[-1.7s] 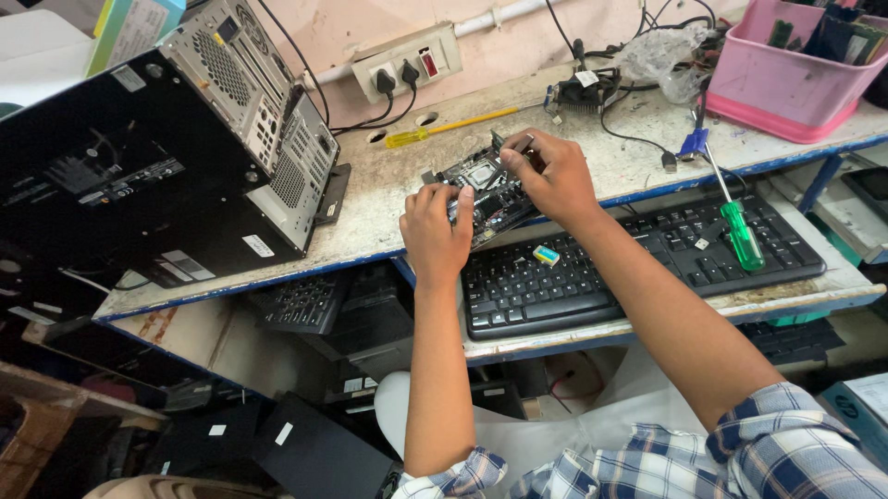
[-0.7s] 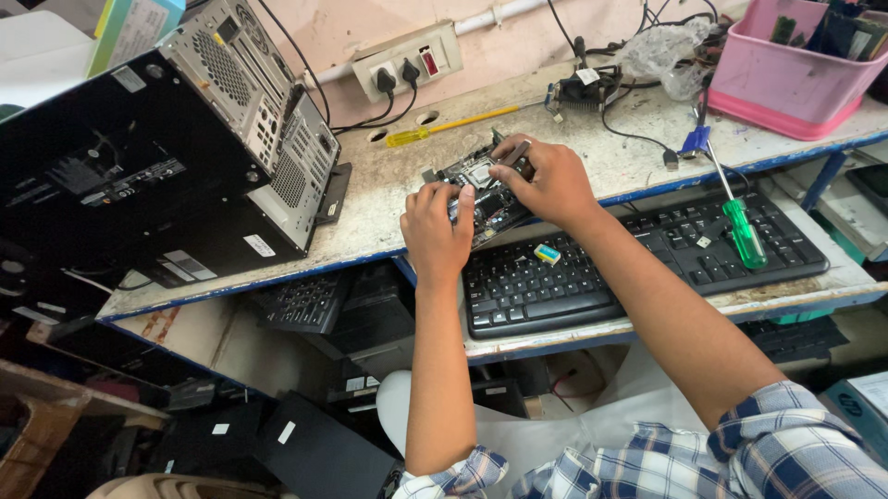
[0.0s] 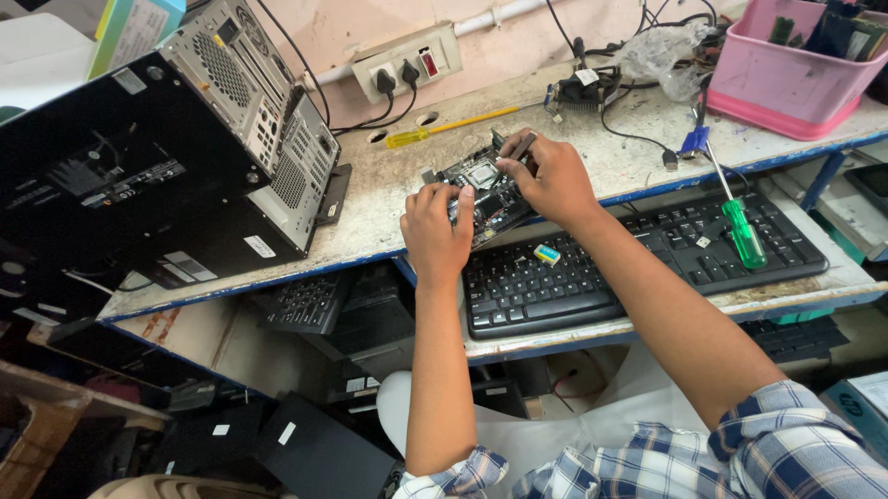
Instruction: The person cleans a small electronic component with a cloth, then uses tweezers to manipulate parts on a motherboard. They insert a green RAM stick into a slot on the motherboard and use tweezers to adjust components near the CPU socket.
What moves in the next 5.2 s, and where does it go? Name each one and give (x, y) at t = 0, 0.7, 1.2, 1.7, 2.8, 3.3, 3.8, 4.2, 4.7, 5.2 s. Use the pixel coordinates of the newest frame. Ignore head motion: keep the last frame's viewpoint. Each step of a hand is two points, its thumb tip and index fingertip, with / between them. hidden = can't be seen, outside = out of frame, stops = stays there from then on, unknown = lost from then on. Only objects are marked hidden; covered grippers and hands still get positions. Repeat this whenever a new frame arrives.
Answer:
black motherboard: (483, 193) (484, 193) (483, 192) (485, 194) (490, 192) (512, 163) (419, 187) (400, 222) (474, 202) (495, 201)
left hand: (470, 191)/(461, 197) (470, 190)/(460, 194) (470, 191)/(461, 197) (471, 192)/(461, 196) (474, 189)/(464, 193) (496, 161)/(479, 154) (446, 198)/(425, 168) (410, 202)/(386, 177) (459, 196)/(444, 194) (445, 204)/(450, 193)
right hand: (501, 164)/(507, 157) (500, 168)/(506, 164) (502, 160)/(509, 157) (498, 163)/(504, 155) (502, 169)/(505, 154) (506, 150)/(505, 140) outside (375, 238)/(366, 233) (506, 165)/(500, 166) (521, 154)/(517, 150)

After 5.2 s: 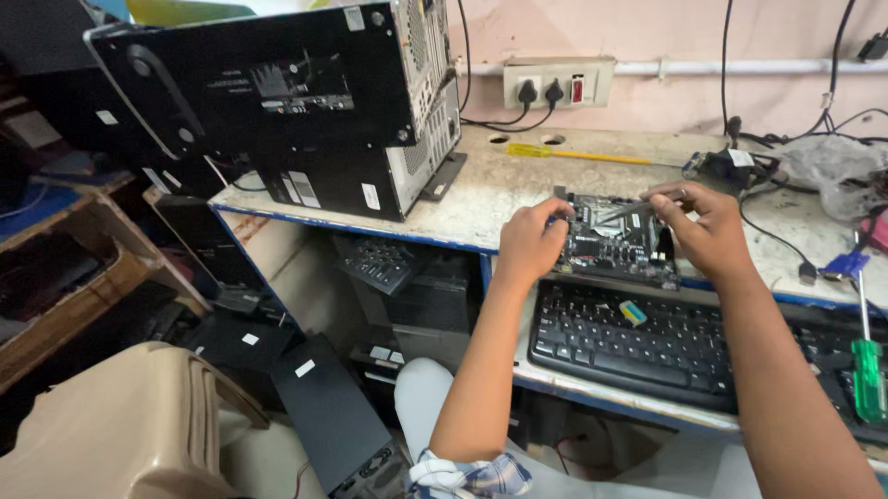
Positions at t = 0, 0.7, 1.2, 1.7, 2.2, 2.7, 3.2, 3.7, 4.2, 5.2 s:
right hand: (658, 203)/(652, 197) (640, 210)/(640, 200) (649, 200)/(648, 190) stops

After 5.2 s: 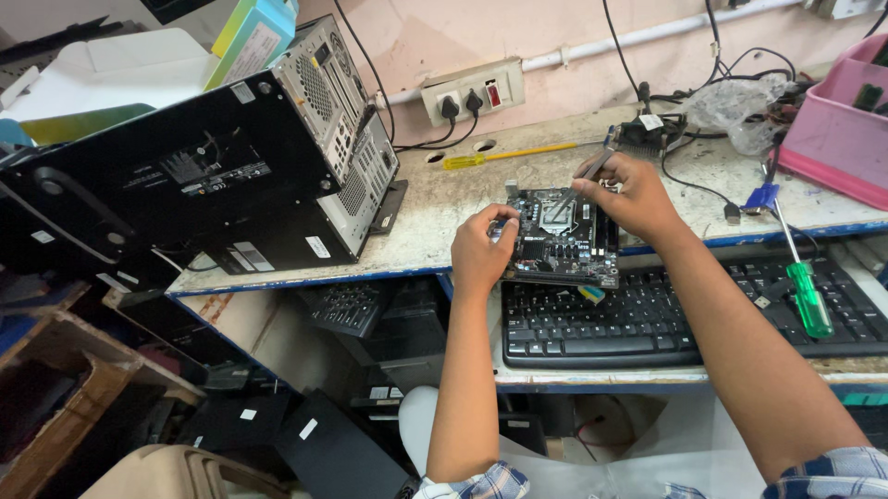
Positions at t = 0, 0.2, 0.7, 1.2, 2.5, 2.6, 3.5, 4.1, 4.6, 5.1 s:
left hand: (513, 221)/(514, 215) (514, 221)/(513, 216) (513, 219)/(513, 213) (512, 221)/(512, 216) (517, 223)/(517, 216) (518, 222)/(518, 216) (521, 224)/(520, 216) (442, 212)/(378, 206) (179, 220)/(92, 221) outside
right hand: (578, 185)/(581, 178) (580, 180)/(586, 175) (579, 186)/(583, 181) (586, 177)/(593, 170) (586, 185)/(595, 187) (588, 186)/(595, 186) (580, 203)/(588, 196) (582, 192)/(589, 190) (582, 203)/(587, 200) (571, 208)/(579, 196)

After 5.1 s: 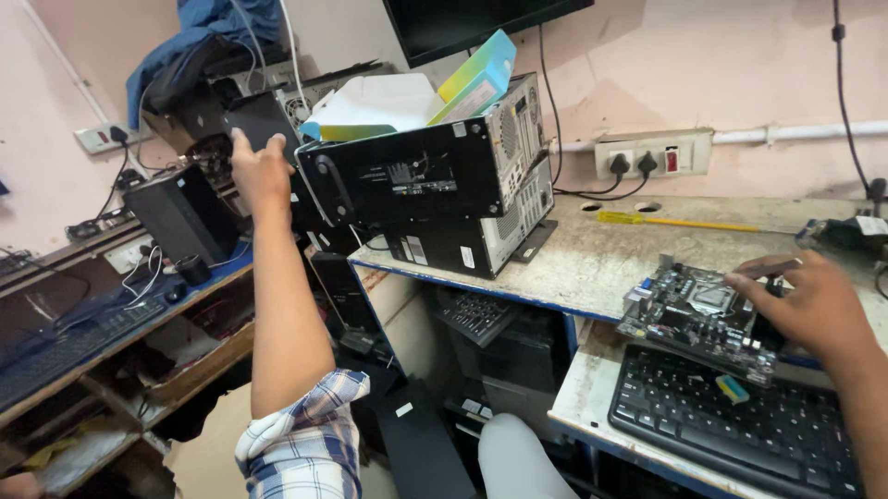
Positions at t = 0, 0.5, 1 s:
left hand: (281, 140)/(234, 128) (608, 232)/(613, 228) (591, 273)/(594, 264)

